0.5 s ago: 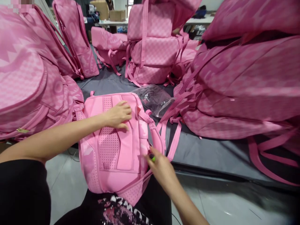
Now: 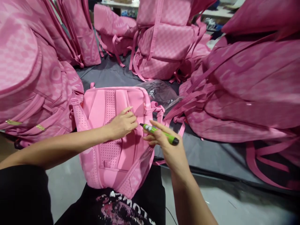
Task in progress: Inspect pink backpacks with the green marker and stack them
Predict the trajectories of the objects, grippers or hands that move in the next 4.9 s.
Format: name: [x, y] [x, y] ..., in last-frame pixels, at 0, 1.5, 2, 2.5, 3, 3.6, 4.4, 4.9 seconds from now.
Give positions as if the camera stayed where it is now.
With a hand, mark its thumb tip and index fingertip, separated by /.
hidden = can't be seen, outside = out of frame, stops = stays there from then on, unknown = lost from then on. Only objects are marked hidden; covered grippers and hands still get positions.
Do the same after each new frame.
pink backpack with padded back: [116, 141] [118, 136] [118, 130] [136, 172] [140, 165] [142, 160] [141, 157] [142, 157]
green marker: [159, 134] [151, 134] [168, 180] [166, 179] [154, 166] [165, 153] [163, 145] [164, 142]
left hand: [134, 128]/[133, 126] [137, 126]/[135, 125] [135, 132]/[124, 122] [141, 153]/[140, 149] [143, 133]/[160, 107] [145, 128]/[161, 110] [151, 127]/[173, 119] [149, 127]/[166, 112]
right hand: [158, 131]/[150, 124] [140, 130]/[143, 133] [158, 169]/[147, 159] [162, 168]/[156, 158] [148, 160]/[146, 153] [156, 151]/[157, 141] [156, 141]/[151, 137] [157, 141]/[153, 136]

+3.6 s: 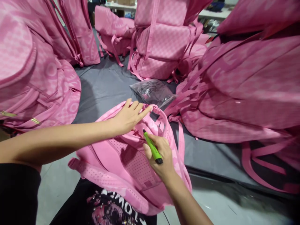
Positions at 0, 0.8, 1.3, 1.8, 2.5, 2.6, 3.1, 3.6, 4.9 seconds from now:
pink backpack with padded back: [134, 156] [132, 150] [134, 150] [132, 148] [133, 149] [135, 150] [133, 152] [131, 151] [140, 156]
green marker: [152, 148] [152, 141] [154, 138] [151, 138] [146, 135] [147, 136] [144, 134] [144, 134] [138, 132]
left hand: [136, 125]/[152, 106] [144, 125]/[163, 116] [141, 124]/[157, 109] [139, 123]/[158, 108] [136, 120]/[153, 103] [134, 123]/[151, 101] [134, 121]/[149, 104] [134, 119]/[146, 103] [122, 116]/[137, 99]
right hand: [144, 146]/[146, 136] [146, 137]/[141, 133] [147, 137]/[143, 133] [146, 137]/[142, 132] [142, 133]/[139, 129] [141, 132]/[138, 128] [140, 132]/[138, 129] [139, 131]/[138, 130] [133, 129]/[132, 124]

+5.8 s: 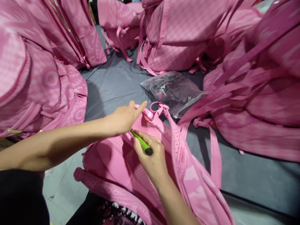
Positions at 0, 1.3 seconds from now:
pink backpack with padded back: [148, 172] [139, 168]

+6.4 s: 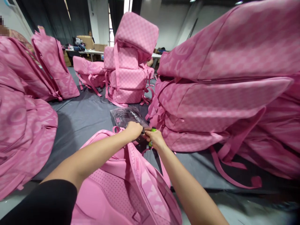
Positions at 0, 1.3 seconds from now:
pink backpack with padded back: [120, 184] [109, 189]
green marker: [152, 137] [106, 159]
clear plastic bag of small parts: [129, 119] [112, 122]
left hand: [143, 134]/[140, 132] [88, 161]/[88, 145]
right hand: [143, 127]/[144, 129] [106, 158]/[106, 159]

